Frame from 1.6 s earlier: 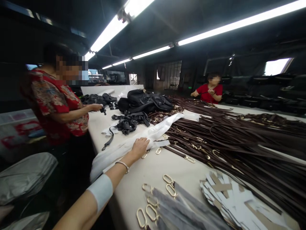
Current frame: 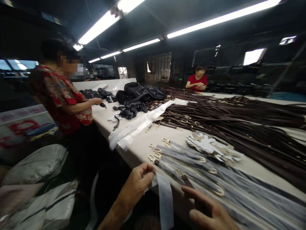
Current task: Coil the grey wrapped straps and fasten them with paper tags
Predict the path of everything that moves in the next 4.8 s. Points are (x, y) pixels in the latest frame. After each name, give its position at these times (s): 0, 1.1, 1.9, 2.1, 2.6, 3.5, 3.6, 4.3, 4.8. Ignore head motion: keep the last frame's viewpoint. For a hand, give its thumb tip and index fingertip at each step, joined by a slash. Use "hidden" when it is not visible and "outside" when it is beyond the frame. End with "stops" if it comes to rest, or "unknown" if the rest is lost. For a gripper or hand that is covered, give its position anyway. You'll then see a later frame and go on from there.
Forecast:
brown strap with gold clasps: (188, 185) (197, 177) (193, 184) (192, 186) (188, 192) (180, 196) (181, 195) (194, 200) (199, 194)
long translucent plastic sleeve: (165, 198) (190, 196) (173, 184) (174, 188) (171, 193) (174, 193) (166, 188) (185, 198) (194, 190)
left hand: (157, 172)/(157, 176) (191, 196)/(183, 195) (172, 179)/(171, 188) (173, 181)/(171, 190) (171, 189)/(168, 194) (173, 193)/(173, 197) (165, 187)/(165, 191) (186, 201)/(188, 204) (189, 192)/(195, 181)
right hand: (190, 210)/(181, 190) (192, 189)/(195, 196) unknown

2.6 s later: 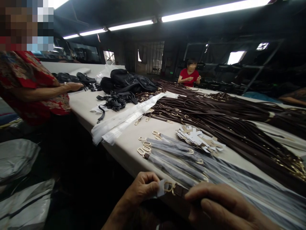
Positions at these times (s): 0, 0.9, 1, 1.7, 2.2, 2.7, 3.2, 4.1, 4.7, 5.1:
brown strap with gold clasps: (182, 192) (171, 191) (171, 190) (183, 193) (190, 189) (200, 205) (205, 211) (199, 211) stops
long translucent plastic sleeve: (161, 188) (165, 189) (156, 184) (175, 193) (185, 185) (194, 198) (191, 204) (176, 200) (178, 198) (179, 200)
left hand: (162, 185)/(157, 190) (163, 189)/(163, 193) (154, 184)/(154, 187) (176, 196)/(177, 197) (180, 187)/(187, 176) (188, 208)/(200, 198) (188, 207)/(188, 201) (178, 208)/(176, 200) (182, 208)/(182, 194) (182, 208)/(182, 202)
right hand: (199, 200)/(186, 203) (174, 198)/(172, 196) (182, 198)/(182, 206) (199, 207)/(195, 207) (197, 199)/(185, 191) (201, 197)/(187, 211) (213, 217)/(197, 222) (220, 229)/outside (221, 227)/outside (219, 226)/(216, 229)

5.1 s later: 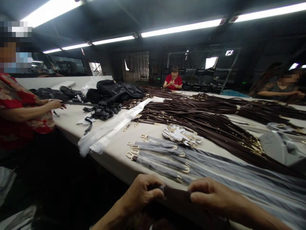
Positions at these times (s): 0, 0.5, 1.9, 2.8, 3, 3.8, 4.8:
brown strap with gold clasps: (178, 195) (174, 198) (175, 194) (171, 207) (172, 199) (167, 181) (170, 165)
long translucent plastic sleeve: (162, 190) (172, 196) (164, 192) (164, 203) (166, 198) (133, 183) (111, 196)
left hand: (164, 196)/(165, 191) (172, 198)/(175, 196) (171, 206)/(166, 194) (173, 220)/(170, 176) (164, 197)/(165, 203) (140, 174)/(137, 184) (136, 141)/(137, 150)
right hand: (189, 200)/(190, 205) (178, 206)/(179, 209) (178, 199)/(178, 202) (174, 209)/(169, 214) (172, 198)/(172, 201) (181, 179)/(187, 189) (133, 151)/(143, 156)

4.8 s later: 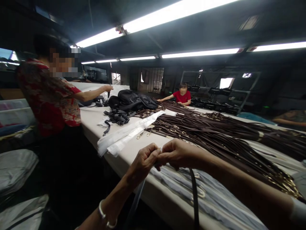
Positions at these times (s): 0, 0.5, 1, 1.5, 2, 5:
brown strap with gold clasps: (193, 179) (169, 155) (159, 143) (151, 137) (170, 157) hidden
long translucent plastic sleeve: (138, 195) (115, 197) (120, 187) (148, 150) (170, 157) hidden
left hand: (161, 149)/(159, 158) (129, 165)/(125, 172) (144, 142)/(147, 146) (170, 93)/(169, 94) (192, 128)/(192, 140) unknown
right hand: (158, 158)/(164, 164) (213, 135)/(218, 141) (185, 93)/(188, 102) (158, 75)/(168, 94) (181, 114)/(178, 98) unknown

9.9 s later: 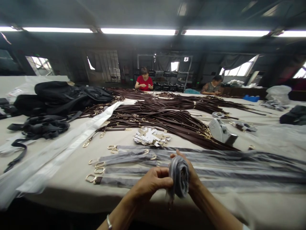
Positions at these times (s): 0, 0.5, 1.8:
brown strap with gold clasps: (179, 177) (163, 162) (158, 157)
long translucent plastic sleeve: (179, 177) (163, 162) (158, 157)
left hand: (177, 182)/(179, 182) (161, 168)/(161, 167) (158, 167)/(159, 166)
right hand: (175, 151)/(171, 159) (168, 145)/(162, 145) (153, 136)/(153, 137)

